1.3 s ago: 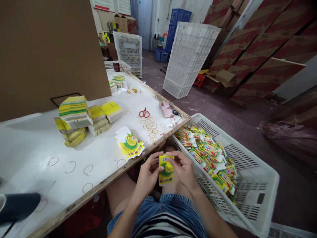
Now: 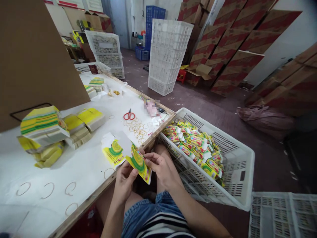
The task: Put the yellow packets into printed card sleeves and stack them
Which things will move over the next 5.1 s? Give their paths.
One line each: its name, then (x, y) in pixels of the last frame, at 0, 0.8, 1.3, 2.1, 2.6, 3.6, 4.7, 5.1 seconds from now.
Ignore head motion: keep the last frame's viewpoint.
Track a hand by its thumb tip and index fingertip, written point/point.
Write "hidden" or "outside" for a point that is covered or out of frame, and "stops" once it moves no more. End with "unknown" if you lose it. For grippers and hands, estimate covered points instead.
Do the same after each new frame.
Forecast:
yellow printed card sleeve: (138, 162) (151, 159) (157, 160) (161, 168) (161, 170) (224, 142) stops
yellow printed card sleeve: hidden (132, 142) (132, 142) (132, 142) (132, 142) (128, 144) (147, 163) (152, 160)
left hand: (137, 168)/(139, 156) (150, 161)/(148, 156) (157, 164)/(147, 152) (160, 170)/(152, 153) (160, 170)/(158, 156) (127, 159)/(123, 150) (147, 165)/(148, 155) (151, 161)/(141, 151)
right hand: (144, 161)/(143, 158) (156, 165)/(157, 168) (163, 162)/(162, 153) (166, 159)/(162, 152) (162, 165)/(160, 156) (139, 145)/(140, 142) (151, 163)/(149, 159) (155, 159)/(155, 158)

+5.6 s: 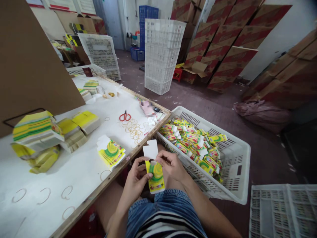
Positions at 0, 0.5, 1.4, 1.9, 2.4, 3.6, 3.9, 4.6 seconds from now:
yellow printed card sleeve: (111, 151) (111, 151) (111, 151) (111, 150) (134, 157) (142, 170) (142, 171) (146, 173)
left hand: (154, 173)/(148, 158) (153, 170)/(150, 156) (136, 162)/(131, 150) (118, 160)/(114, 152) (128, 159)/(118, 148) (137, 165)/(145, 160) (138, 166)/(146, 162) (143, 165)/(147, 160)
right hand: (156, 159)/(156, 163) (156, 164)/(154, 156) (180, 144)/(181, 144) (120, 147)/(118, 144) (142, 154)/(142, 150) (147, 168)/(143, 153) (148, 169)/(143, 155) (148, 165)/(143, 156)

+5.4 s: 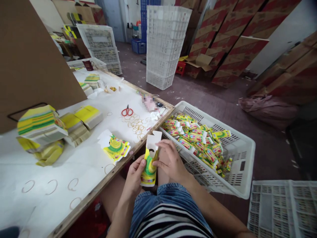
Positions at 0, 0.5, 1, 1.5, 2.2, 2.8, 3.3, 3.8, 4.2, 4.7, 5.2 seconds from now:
yellow printed card sleeve: (151, 163) (151, 156) (160, 168) (158, 164) (160, 166) hidden hidden hidden hidden hidden hidden
yellow printed card sleeve: (115, 146) (115, 146) (115, 146) (115, 146) (115, 146) (115, 146) (118, 146) (130, 151) (143, 158) (149, 156) (159, 167)
left hand: (147, 160)/(151, 154) (150, 160)/(143, 151) (158, 170)/(153, 159) (157, 165)/(153, 153) (158, 166)/(155, 153) (133, 150)/(129, 143) (121, 153)/(116, 146) (124, 156)/(124, 148) (142, 162)/(146, 154) (148, 157)/(138, 146) (159, 171)/(152, 155)
right hand: (153, 161)/(155, 148) (157, 156)/(156, 153) (161, 158)/(161, 160) (164, 154)/(159, 151) (162, 153)/(159, 150) (197, 138)/(196, 134) (123, 143)/(126, 140) (135, 147)/(137, 144) (146, 155)/(146, 151) (153, 157)/(154, 149) (162, 155)/(160, 159)

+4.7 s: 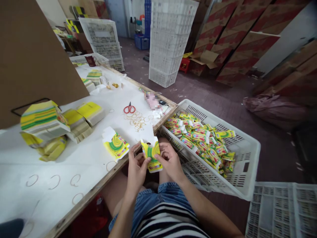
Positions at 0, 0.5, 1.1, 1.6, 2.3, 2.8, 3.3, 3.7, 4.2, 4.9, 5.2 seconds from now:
yellow printed card sleeve: (152, 155) (162, 167) (162, 163) (163, 167) hidden hidden hidden hidden hidden hidden hidden
yellow printed card sleeve: (116, 145) (116, 145) (116, 145) (116, 145) (116, 145) (117, 141) (115, 143) (120, 144) (146, 160) (153, 156) (157, 158)
left hand: (151, 156)/(140, 144) (161, 170)/(155, 154) (160, 164)/(158, 150) (162, 166)/(158, 151) (127, 151)/(121, 143) (122, 152)/(117, 144) (122, 153)/(119, 146) (119, 154)/(106, 145) (143, 161)/(148, 147) (150, 154)/(146, 147) (154, 160)/(146, 145)
right hand: (155, 155)/(156, 148) (164, 154)/(163, 158) (163, 160)/(160, 149) (162, 155)/(159, 150) (152, 138)/(150, 137) (123, 147)/(124, 141) (124, 149)/(122, 143) (126, 146)/(127, 147) (150, 159)/(146, 160) (154, 156)/(158, 163) (160, 156)/(159, 142)

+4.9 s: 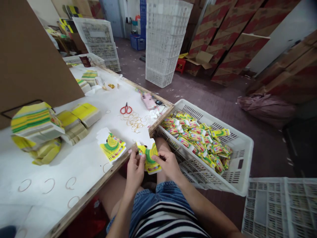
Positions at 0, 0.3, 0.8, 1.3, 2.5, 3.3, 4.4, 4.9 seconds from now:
yellow printed card sleeve: (149, 156) (154, 158) (159, 164) (159, 164) hidden hidden hidden hidden
yellow printed card sleeve: (112, 145) (112, 145) (112, 145) (112, 145) (110, 145) (143, 151) (159, 165) (159, 163)
left hand: (147, 155)/(143, 147) (151, 160)/(143, 145) (158, 168)/(150, 149) (158, 165)/(157, 152) (122, 155)/(116, 147) (141, 156)/(142, 151) (157, 164)/(153, 150) (158, 164)/(155, 150)
right hand: (151, 157)/(155, 163) (157, 156)/(156, 142) (163, 152)/(160, 148) (162, 159)/(160, 151) (120, 142)/(119, 137) (146, 152)/(146, 150) (163, 150)/(157, 147) (160, 157)/(159, 151)

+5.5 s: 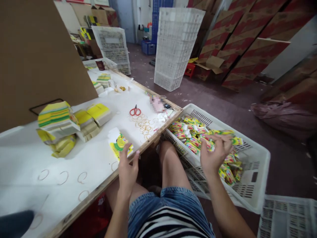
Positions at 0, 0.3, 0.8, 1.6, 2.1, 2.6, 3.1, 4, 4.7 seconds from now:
yellow printed card sleeve: (120, 145) (121, 146) (139, 154) (154, 161) (157, 157) (167, 170) (167, 166) (173, 160) hidden
left hand: (139, 154)/(134, 144) (129, 156)/(124, 147) (132, 156)/(134, 147) (152, 161)/(155, 153) (156, 159)/(145, 146) (165, 171)/(162, 160) (164, 166)/(162, 154) (164, 163)/(162, 150) (129, 154)/(126, 148)
right hand: (200, 139)/(200, 138) (141, 143)/(139, 141) (145, 149)/(144, 146) (159, 158)/(157, 156) (161, 158)/(162, 154) (169, 157)/(166, 162) (174, 155)/(168, 155) (181, 151)/(178, 150) (132, 142)/(131, 137)

